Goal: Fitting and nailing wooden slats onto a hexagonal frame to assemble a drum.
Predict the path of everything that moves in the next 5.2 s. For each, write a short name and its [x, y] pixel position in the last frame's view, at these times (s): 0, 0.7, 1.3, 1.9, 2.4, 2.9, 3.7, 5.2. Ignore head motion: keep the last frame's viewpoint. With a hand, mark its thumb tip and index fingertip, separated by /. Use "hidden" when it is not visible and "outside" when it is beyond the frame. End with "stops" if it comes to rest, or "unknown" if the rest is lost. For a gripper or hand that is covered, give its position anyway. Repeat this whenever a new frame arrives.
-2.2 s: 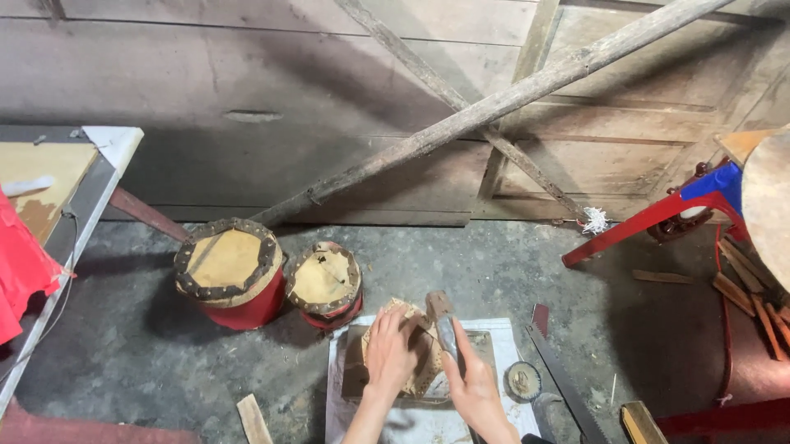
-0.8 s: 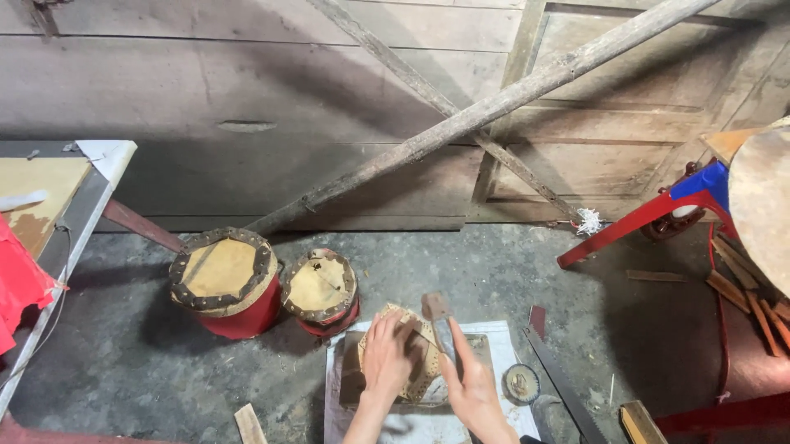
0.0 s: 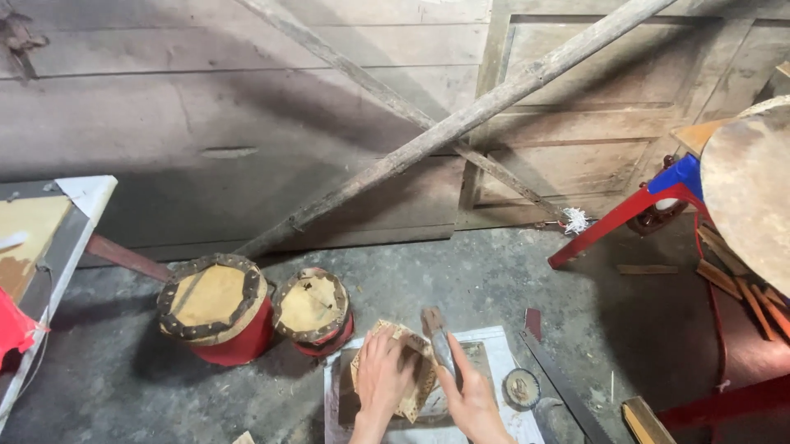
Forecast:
claw hammer: [441, 344] [427, 349] [431, 346] [628, 383] hidden hidden hidden hidden
left hand: [414, 356]/[405, 334] [410, 357]/[402, 341] [413, 359]/[404, 340] [413, 360]/[404, 336] [401, 359]/[398, 336] [347, 357]/[340, 346] [362, 363]/[364, 350] [360, 366]/[362, 353]
right hand: [443, 376]/[450, 338] [432, 381]/[436, 341] [438, 383]/[441, 343] [631, 433]/[636, 392] unknown

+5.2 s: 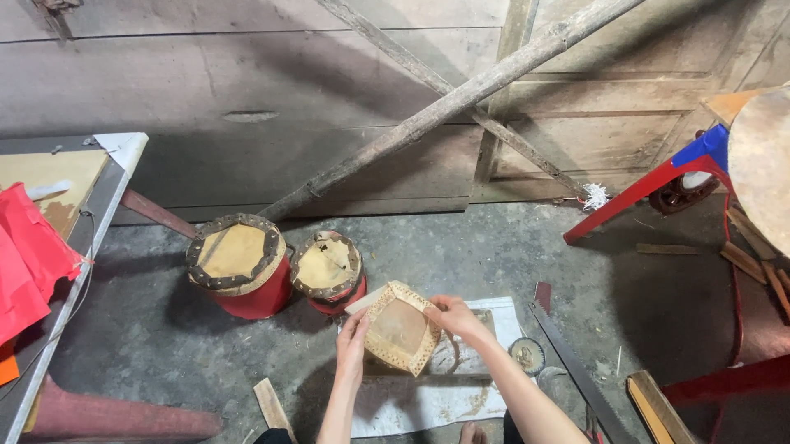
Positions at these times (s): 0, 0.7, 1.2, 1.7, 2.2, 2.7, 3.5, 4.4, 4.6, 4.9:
hexagonal wooden drum frame with woven rim: [399, 328] [401, 330] [400, 330] [400, 329] [399, 329] [399, 329] [420, 334] [444, 343] [443, 343] [424, 339]
left hand: [367, 322]/[369, 310] [376, 312]/[376, 307] [374, 311]/[375, 306] [373, 312]/[375, 307] [371, 313]/[374, 307] [371, 325]/[372, 304] [394, 328]/[373, 308] [429, 349]/[410, 323] [426, 348]/[408, 323] [403, 344]/[390, 315]
right hand: [430, 311]/[426, 308] [427, 311]/[424, 309] [426, 311]/[423, 307] [425, 311]/[423, 306] [426, 311]/[423, 306] [422, 312]/[436, 294] [441, 327]/[436, 312] [470, 333]/[460, 319] [467, 333]/[458, 319] [449, 334]/[444, 315]

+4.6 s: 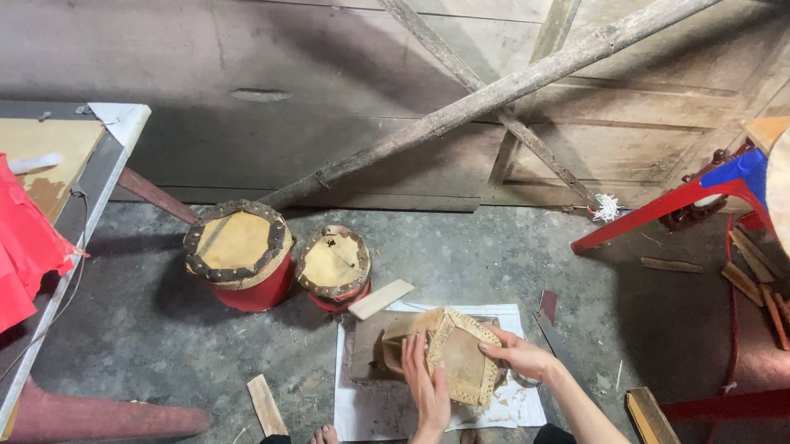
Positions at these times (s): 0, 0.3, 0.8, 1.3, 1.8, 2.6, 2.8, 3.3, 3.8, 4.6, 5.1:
hexagonal wooden drum frame with woven rim: [457, 356] [437, 351] [416, 347] stops
left hand: [441, 363]/[423, 335] [416, 356]/[404, 325] [389, 343]/[376, 318] [390, 344]/[380, 320] [387, 344]/[383, 321] [396, 327]/[393, 308] [396, 325]/[393, 309] [396, 325]/[394, 309] [407, 342]/[394, 305] stops
right hand: [482, 348]/[471, 331] [467, 350]/[459, 327] [415, 311]/[415, 281] [411, 319]/[404, 312] [409, 319]/[404, 311] [410, 318]/[397, 302] [410, 318]/[397, 301] [411, 318]/[398, 301] [409, 318]/[398, 297] [408, 316]/[398, 300] [411, 316]/[403, 302]

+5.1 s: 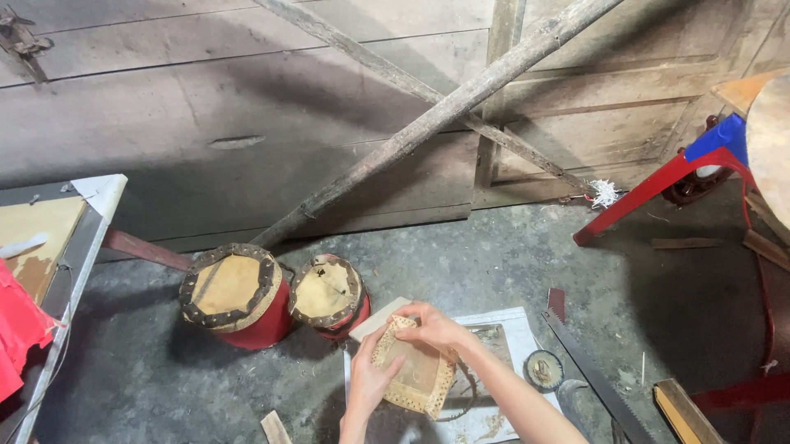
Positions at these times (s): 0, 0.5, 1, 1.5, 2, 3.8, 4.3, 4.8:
hexagonal wooden drum frame with woven rim: [413, 368] [412, 367] [413, 366] [418, 350] stops
pale wooden slat: [375, 319] [375, 319] [375, 319] [375, 319] [375, 319] [384, 342] [436, 274] [500, 283]
left hand: [402, 362]/[389, 327] [391, 357]/[386, 326] [392, 353]/[382, 325] [349, 340]/[328, 324] [336, 346]/[319, 323] unknown
right hand: [400, 338]/[391, 324] [401, 341]/[391, 320] [403, 330]/[400, 314] [417, 297]/[413, 286] [420, 346]/[416, 328] [401, 328]/[387, 319] [463, 281]/[452, 263] [511, 312]/[481, 280]

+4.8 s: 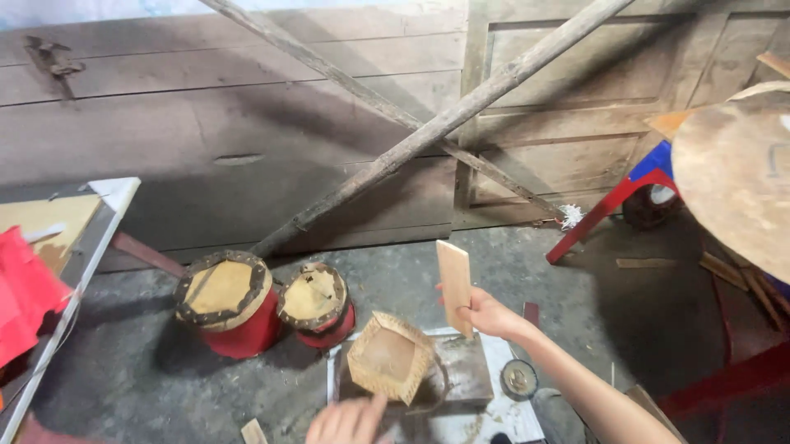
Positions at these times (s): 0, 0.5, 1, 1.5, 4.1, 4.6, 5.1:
hexagonal wooden drum frame with woven rim: [390, 358] [390, 358] [390, 358] [390, 358] [377, 373] [361, 382] [358, 386]
pale wooden slat: [456, 287] [487, 333] [475, 333] [427, 326] [431, 343] [423, 371] [417, 374]
left hand: [388, 431]/[383, 388] [412, 406]/[411, 382] [380, 373]/[383, 353] [329, 411]/[316, 390] unknown
right hand: [468, 315]/[442, 289] [485, 354]/[449, 317] [460, 340]/[448, 328] [430, 352]/[427, 351] [416, 366]/[410, 347] [408, 393]/[408, 364] [408, 404]/[405, 369]

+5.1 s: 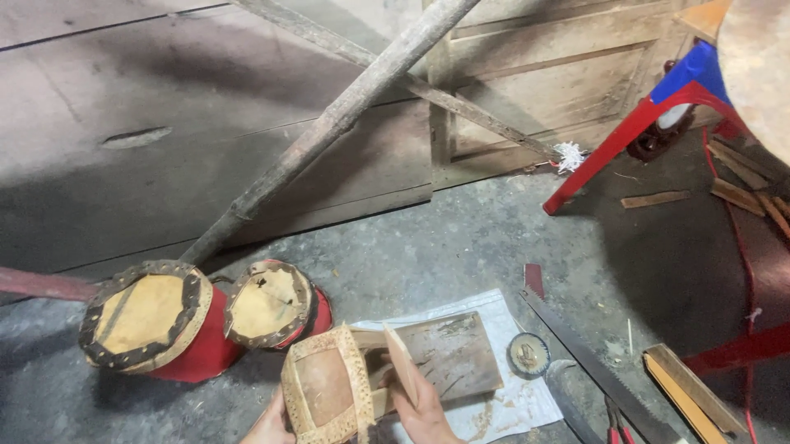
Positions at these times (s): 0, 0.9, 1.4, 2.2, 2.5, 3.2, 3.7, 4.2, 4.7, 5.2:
hexagonal wooden drum frame with woven rim: [333, 385] [341, 371] [348, 374] [361, 369] [365, 368] [373, 362] [374, 361] [367, 368] [358, 369] [352, 365]
pale wooden slat: [402, 365] [404, 354] [414, 354] [432, 356] [440, 348] [440, 343] [453, 327] [452, 329] [445, 326] [443, 325]
right hand: [396, 397]/[389, 357] [396, 384]/[389, 369] [407, 383]/[401, 365] [420, 372]/[414, 357] [426, 362]/[417, 343] [428, 355]/[421, 324] [442, 329]/[435, 305] [435, 334]/[438, 301] [427, 333]/[427, 301] [426, 331]/[427, 301]

